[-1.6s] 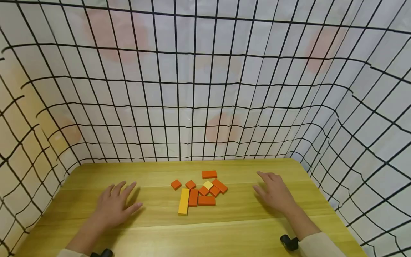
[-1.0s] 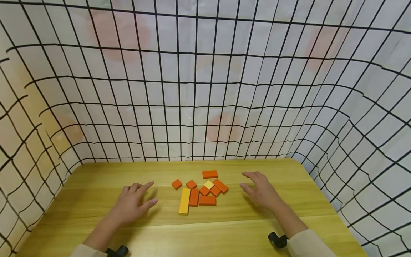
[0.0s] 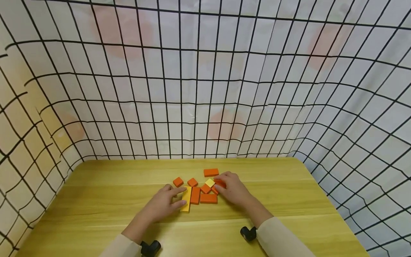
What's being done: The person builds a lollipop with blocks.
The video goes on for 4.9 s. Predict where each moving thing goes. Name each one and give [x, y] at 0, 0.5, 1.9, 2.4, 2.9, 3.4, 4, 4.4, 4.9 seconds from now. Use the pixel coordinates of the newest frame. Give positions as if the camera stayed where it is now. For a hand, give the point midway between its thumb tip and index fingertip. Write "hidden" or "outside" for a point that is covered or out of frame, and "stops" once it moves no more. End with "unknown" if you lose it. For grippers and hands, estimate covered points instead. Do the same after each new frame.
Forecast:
long yellow block: [186, 199] [186, 200] [204, 230] [205, 231] [204, 231] [205, 230] [204, 231] stops
small yellow square block: [210, 183] [208, 183] [211, 182] [212, 181] [214, 181] [210, 188] [206, 206] [205, 210] [204, 212]
left hand: [190, 195] [190, 198] [210, 228] [209, 227] [208, 227] [208, 227] [208, 227] [208, 229] [208, 231]
right hand: [217, 182] [212, 182] [214, 182] [216, 182] [217, 182] [214, 189] [210, 207] [210, 210] [209, 211]

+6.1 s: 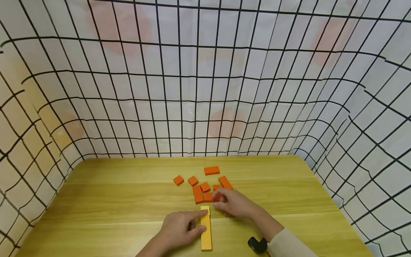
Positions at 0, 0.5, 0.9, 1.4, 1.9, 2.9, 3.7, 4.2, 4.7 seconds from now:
orange rectangular block: [209, 197] [212, 197] [210, 199] [204, 200] [203, 204] stops

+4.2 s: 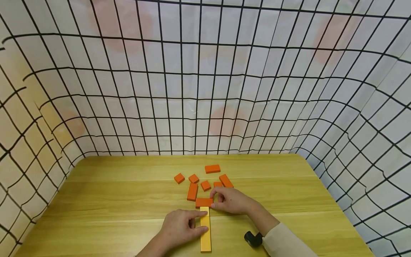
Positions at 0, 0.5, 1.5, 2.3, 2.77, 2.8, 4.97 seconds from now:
small orange square block: [205, 186] [205, 186] [205, 186] [205, 186] [205, 186] [205, 186] [200, 194]
right hand: [214, 202] [214, 202] [214, 202] [213, 186] [210, 183] [210, 183] [204, 192]

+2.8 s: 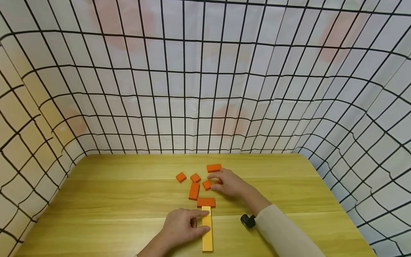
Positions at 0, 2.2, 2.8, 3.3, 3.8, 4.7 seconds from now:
small orange square block: [207, 185] [202, 193] stops
right hand: [212, 183] [206, 192] [206, 191] [206, 189] [219, 179] [223, 185]

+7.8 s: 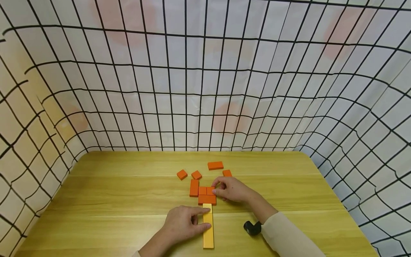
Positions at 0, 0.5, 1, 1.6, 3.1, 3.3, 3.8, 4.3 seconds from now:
orange rectangular block: [227, 174] [227, 174] [228, 177] [228, 177] [221, 185] stops
right hand: [215, 190] [217, 185] [225, 174] [231, 176] [222, 186] stops

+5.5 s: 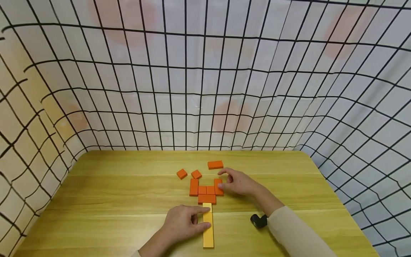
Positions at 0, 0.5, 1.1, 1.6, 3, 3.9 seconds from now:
small orange square block: [182, 173] [182, 173] [182, 173] [182, 175] [207, 175] [206, 179]
right hand: [220, 180] [198, 174] [186, 172] [186, 174] [211, 175] [209, 175]

